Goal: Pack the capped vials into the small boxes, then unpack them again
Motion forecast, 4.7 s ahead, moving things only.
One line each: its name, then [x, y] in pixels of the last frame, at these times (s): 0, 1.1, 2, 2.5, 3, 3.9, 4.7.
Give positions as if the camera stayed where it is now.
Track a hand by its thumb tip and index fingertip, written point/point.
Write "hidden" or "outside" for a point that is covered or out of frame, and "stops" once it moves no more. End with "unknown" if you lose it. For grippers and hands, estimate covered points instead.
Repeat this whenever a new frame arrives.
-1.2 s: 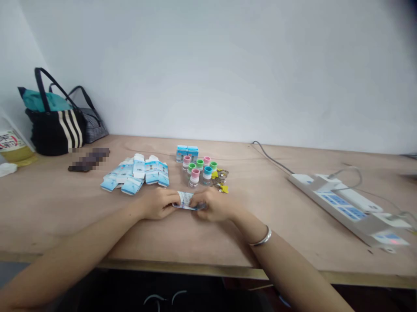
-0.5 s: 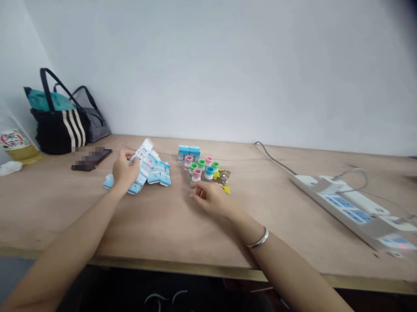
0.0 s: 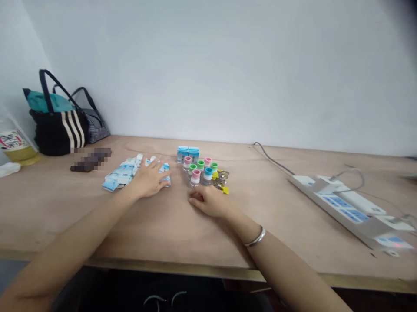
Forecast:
small blue and white box: [183, 153] [173, 148] [185, 188] [185, 192] [184, 190] [182, 198] [179, 197]
blue-capped vial: hidden hidden hidden hidden [190, 187] [209, 183] [198, 176]
pink-capped vial: [195, 177] [195, 177] [194, 164] stops
left hand: [166, 179]/[169, 173] [171, 149]/[173, 141] [180, 194]/[181, 170] [187, 203]/[189, 178] [184, 195]/[182, 172] [183, 200]/[191, 185] [175, 206]/[184, 187]
right hand: [192, 200]/[191, 197] [185, 195]/[188, 185] [187, 173]/[188, 177] [186, 183]/[188, 184] [193, 191]/[190, 189] [217, 184]/[222, 184] [203, 176]/[201, 172]

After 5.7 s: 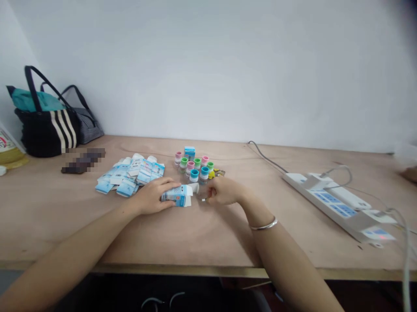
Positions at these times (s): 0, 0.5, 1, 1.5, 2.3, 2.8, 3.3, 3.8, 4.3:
small blue and white box: [177, 195] [177, 196] [176, 189] [178, 193] [180, 200] [181, 200] [181, 199] [181, 203] [128, 155]
metal ring with yellow tag: [205, 198] [218, 198] [215, 194] [212, 188] stops
left hand: [174, 202]/[182, 185] [174, 203]/[182, 185] [171, 194]/[176, 174] [174, 190]/[179, 181] [170, 204]/[179, 192] [170, 205]/[172, 201] [171, 204]/[178, 198] [176, 195]/[179, 193] [121, 160]/[119, 154]
right hand: [210, 200]/[212, 198] [222, 202]/[224, 197] [182, 196]/[180, 175] [182, 202]/[182, 196] [185, 206]/[179, 197] [186, 207]/[180, 195] [188, 207]/[181, 203] [189, 193]/[188, 196] [196, 170]/[196, 165]

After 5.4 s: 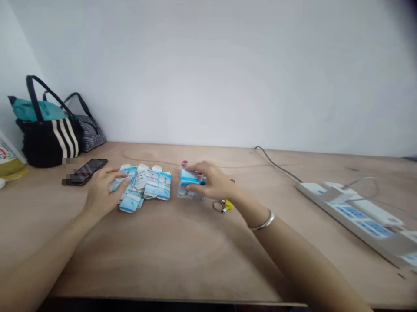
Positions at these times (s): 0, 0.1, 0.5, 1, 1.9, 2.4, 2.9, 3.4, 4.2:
small blue and white box: [189, 185] [184, 192] [183, 193] [184, 193] [187, 208] [187, 210] [184, 212] [180, 217] [178, 218]
blue-capped vial: hidden hidden [201, 188] [190, 179] [180, 178] stops
green-capped vial: hidden hidden hidden hidden [188, 203] [186, 205] [192, 209] [213, 190] [190, 184]
left hand: [129, 180]/[127, 175] [141, 186]/[141, 179] [179, 195]/[185, 180] [179, 198]/[183, 183] [181, 216]/[184, 189] [182, 214]/[182, 194] [186, 216]/[189, 191] [186, 224]/[189, 197] [183, 224]/[186, 206]
right hand: [188, 187]/[185, 170] [184, 197]/[182, 177] [204, 194]/[203, 178] [194, 185]/[193, 172] [193, 196]/[193, 192] [195, 203]/[194, 201] [199, 212]/[199, 216] [218, 186]/[217, 187] [206, 209]/[208, 206]

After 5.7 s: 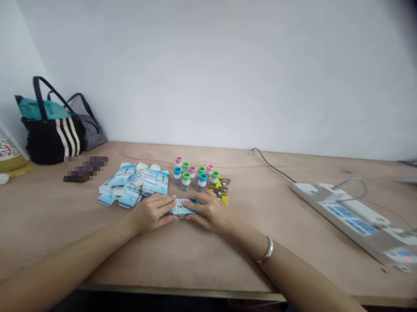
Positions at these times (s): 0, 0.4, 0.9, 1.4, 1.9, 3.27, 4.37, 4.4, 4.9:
small blue and white box: [183, 207] [185, 214] [183, 216] [182, 211] [180, 206] [151, 182] stops
left hand: [172, 217]/[177, 205] [171, 222]/[180, 206] [169, 220]/[173, 212] [175, 203]/[180, 194] [167, 199]/[173, 196] [119, 156]/[114, 157] [176, 230]/[179, 202] [173, 224]/[177, 200] [137, 187]/[150, 172]
right hand: [188, 217]/[182, 203] [191, 224]/[184, 214] [191, 228]/[184, 221] [193, 199]/[190, 196] [193, 209]/[192, 192] [194, 211]/[188, 196] [182, 228]/[179, 203] stops

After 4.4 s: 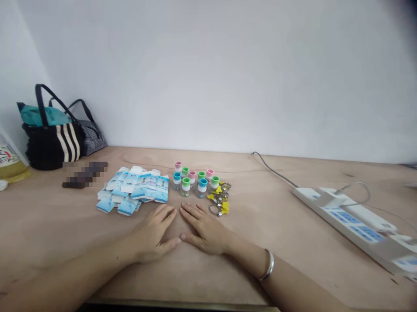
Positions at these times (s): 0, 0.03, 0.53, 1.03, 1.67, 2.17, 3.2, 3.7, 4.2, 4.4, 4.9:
small blue and white box: [150, 187] [150, 187] [151, 187] [183, 205] [186, 207] [185, 217] [182, 218] [185, 201] [200, 187] [235, 169] [241, 177]
left hand: [176, 238]/[179, 208] [173, 232]/[177, 206] [137, 193]/[150, 178] [154, 195]/[159, 185] [169, 212]/[171, 202] [168, 217]/[171, 203] [176, 229]/[179, 207] [172, 213]/[176, 195] [155, 201]/[165, 193] [154, 197]/[164, 193] [152, 188]/[159, 180]
right hand: [183, 236]/[179, 209] [183, 236]/[180, 209] [183, 236]/[180, 209] [190, 220]/[208, 178] [185, 220]/[183, 196] [182, 230]/[177, 203] [180, 232]/[178, 202] [187, 214]/[188, 193] [200, 193]/[208, 176] [230, 176]/[245, 160] [233, 178]/[251, 167]

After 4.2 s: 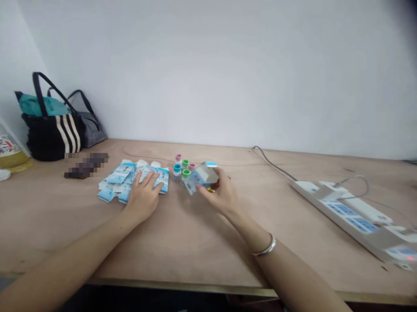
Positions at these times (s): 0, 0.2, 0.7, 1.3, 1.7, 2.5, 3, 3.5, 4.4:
small blue and white box: [154, 179] [154, 178] [151, 175] [180, 208] [184, 201] [184, 204] [185, 204] [189, 193] [248, 179]
small blue and white box: [201, 178] [236, 161] [241, 169] [238, 173] stops
left hand: [156, 192]/[165, 184] [155, 188]/[164, 184] [153, 179]/[159, 171] [164, 196]/[167, 181] [167, 199]/[170, 194] [170, 198]/[173, 192] [178, 211]/[179, 193] [176, 203]/[177, 187] [154, 190]/[165, 187]
right hand: [200, 184]/[208, 167] [230, 168]/[246, 152] [233, 170]/[252, 159] [186, 231]/[180, 188] [188, 208]/[185, 192] [187, 212]/[183, 194] [186, 213]/[181, 194] [191, 202]/[191, 183] [217, 178]/[222, 176]

